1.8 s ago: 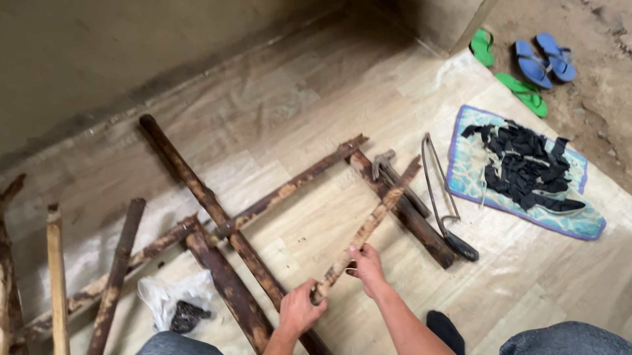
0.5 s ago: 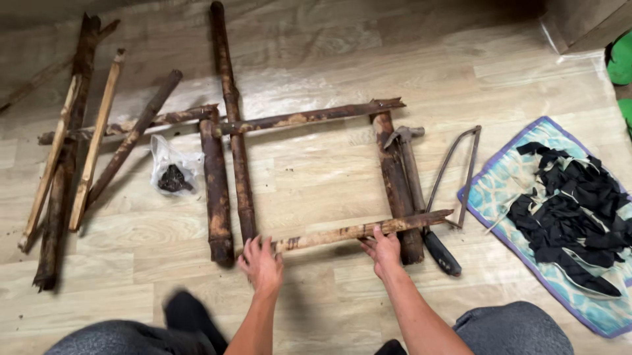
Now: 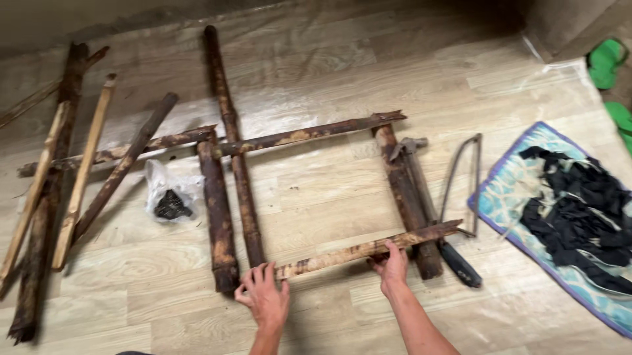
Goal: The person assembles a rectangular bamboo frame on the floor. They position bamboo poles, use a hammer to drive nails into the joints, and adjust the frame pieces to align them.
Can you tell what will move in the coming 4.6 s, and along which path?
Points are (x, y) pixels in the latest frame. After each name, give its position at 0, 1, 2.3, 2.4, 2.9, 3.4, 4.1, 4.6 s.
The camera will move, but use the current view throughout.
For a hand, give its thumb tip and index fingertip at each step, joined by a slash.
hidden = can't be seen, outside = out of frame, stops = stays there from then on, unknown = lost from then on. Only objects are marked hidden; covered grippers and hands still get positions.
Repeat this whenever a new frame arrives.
pale mottled bamboo slat: (352, 253) (341, 256) (338, 238) stops
left hand: (284, 283)/(272, 264) (275, 283)/(264, 266) (255, 265)/(226, 256) (257, 275)/(222, 262) (259, 279)/(223, 265) (259, 279)/(225, 263) (250, 265)/(226, 264) (249, 264)/(224, 263)
right hand: (387, 241)/(387, 241) (373, 245)/(368, 249) (365, 232)/(365, 232) (363, 230)/(362, 230) (364, 230)/(364, 230) (364, 230)/(365, 230) (362, 233)/(362, 232) (358, 235)/(356, 237)

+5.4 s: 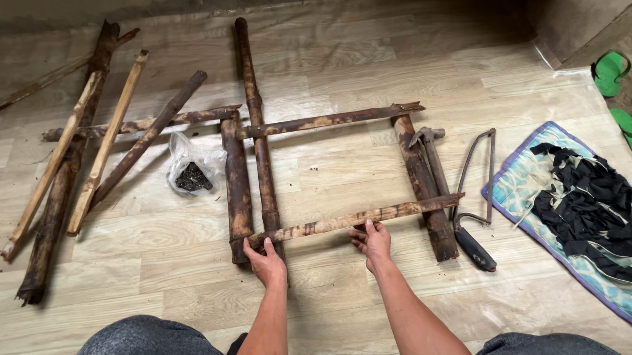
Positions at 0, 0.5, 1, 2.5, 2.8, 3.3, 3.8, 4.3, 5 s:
small metal nail: hidden hidden hidden hidden hidden hidden (208, 192) (222, 187) (372, 196)
left hand: (266, 238)/(244, 240) (267, 236)/(242, 237) (269, 237)/(246, 238) (229, 211)/(219, 195) (225, 211)/(216, 186) (224, 202)/(218, 191) (213, 192)/(212, 192) (219, 189)/(221, 185) (374, 200)/(371, 197)
right hand: (369, 220)/(364, 223) (362, 223)/(356, 233) (346, 219)/(350, 212) (314, 227)/(319, 220) (314, 228)/(319, 222) (311, 225)/(316, 223) (309, 222)/(314, 219) (311, 227)/(315, 224) (432, 201)/(436, 203)

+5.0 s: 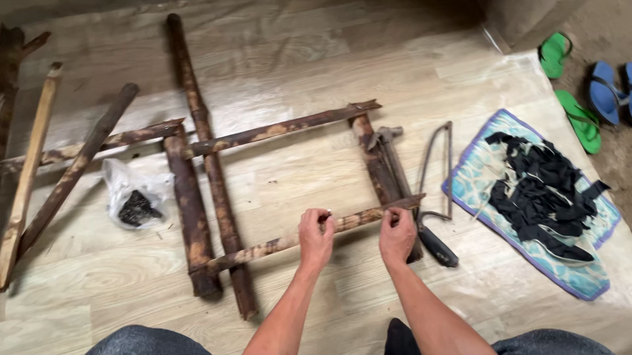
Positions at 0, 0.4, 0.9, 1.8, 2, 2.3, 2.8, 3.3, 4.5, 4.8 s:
claw hammer: (395, 165) (395, 165) (390, 158) (434, 147) (416, 157) (381, 168) (312, 197) (254, 260) (251, 270) (250, 271)
small metal nail: (328, 216) (362, 210) (365, 208) (369, 212) (367, 211) (362, 212) (244, 248) (227, 262) stops
left hand: (330, 219)/(327, 216) (365, 211)/(362, 208) (369, 211)/(365, 209) (371, 216)/(369, 214) (369, 214)/(365, 212) (364, 215)/(360, 213) (248, 249)/(244, 248) (230, 264)/(227, 263) (235, 261)/(230, 257) (232, 262)/(229, 257)
right hand: (387, 211)/(391, 212) (402, 194)/(407, 186) (392, 181)/(403, 175) (433, 159)/(438, 153) (421, 167)/(422, 165) (368, 187)/(372, 186) (298, 208)/(302, 201) (249, 271)/(252, 264) (241, 276)/(253, 268) (243, 279)/(258, 277)

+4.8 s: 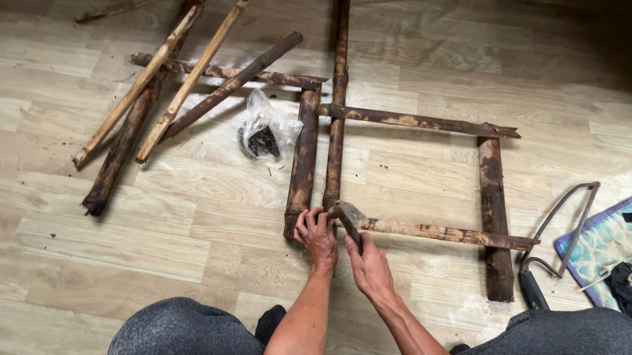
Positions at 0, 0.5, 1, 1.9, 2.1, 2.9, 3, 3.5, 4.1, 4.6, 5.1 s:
claw hammer: (354, 234) (355, 233) (357, 231) (366, 247) (367, 246) (357, 240) (355, 242) (355, 241) (355, 242) (357, 243) (368, 243)
left hand: (331, 221)/(330, 215) (332, 219)/(331, 215) (333, 218)/(334, 216) (322, 215)/(318, 206) (330, 215)/(325, 213) (333, 221)/(330, 218) (332, 223)/(330, 218) (333, 224)/(332, 219) (331, 227)/(329, 217) (332, 223)/(329, 218) (330, 225)/(324, 210)
right hand: (348, 238)/(355, 243) (347, 235)/(355, 238) (350, 234)/(357, 239) (359, 237)/(362, 251) (360, 237)/(363, 250) (349, 246)/(352, 234) (347, 244)/(353, 241) (351, 245)/(353, 243) (348, 241)/(357, 250) (349, 241)/(357, 247) (361, 233)/(363, 250)

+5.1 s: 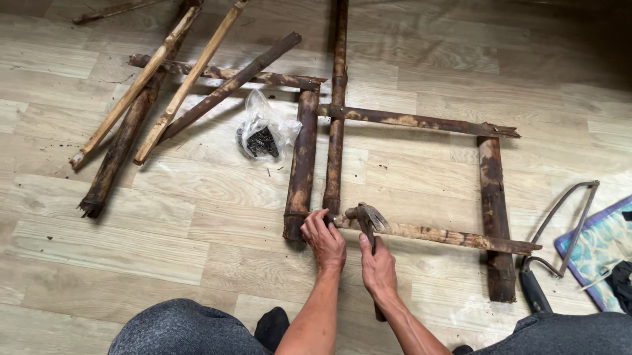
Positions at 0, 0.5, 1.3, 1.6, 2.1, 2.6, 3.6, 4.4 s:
claw hammer: (370, 245) (368, 246) (367, 245) (365, 244) (365, 240) (361, 239) (356, 241) (364, 239)
left hand: (332, 226)/(326, 212) (319, 214)/(306, 211) (325, 216)/(314, 214) stops
right hand: (364, 235)/(365, 251) (361, 238)/(366, 250) (359, 235)/(365, 247) (358, 237)/(364, 245) (356, 240)/(354, 251) (353, 240)/(354, 241) (349, 240)/(355, 245) (354, 241)/(355, 245)

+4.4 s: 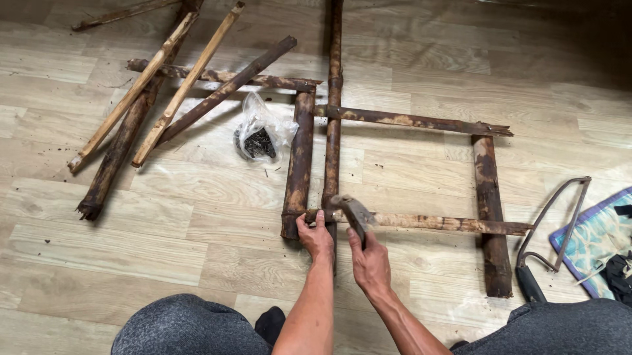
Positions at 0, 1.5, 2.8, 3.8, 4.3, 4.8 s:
right hand: (352, 233)/(352, 238) (349, 231)/(356, 235) (349, 232)/(356, 239) (358, 226)/(360, 217) (364, 225)/(357, 242) (347, 229)/(354, 236)

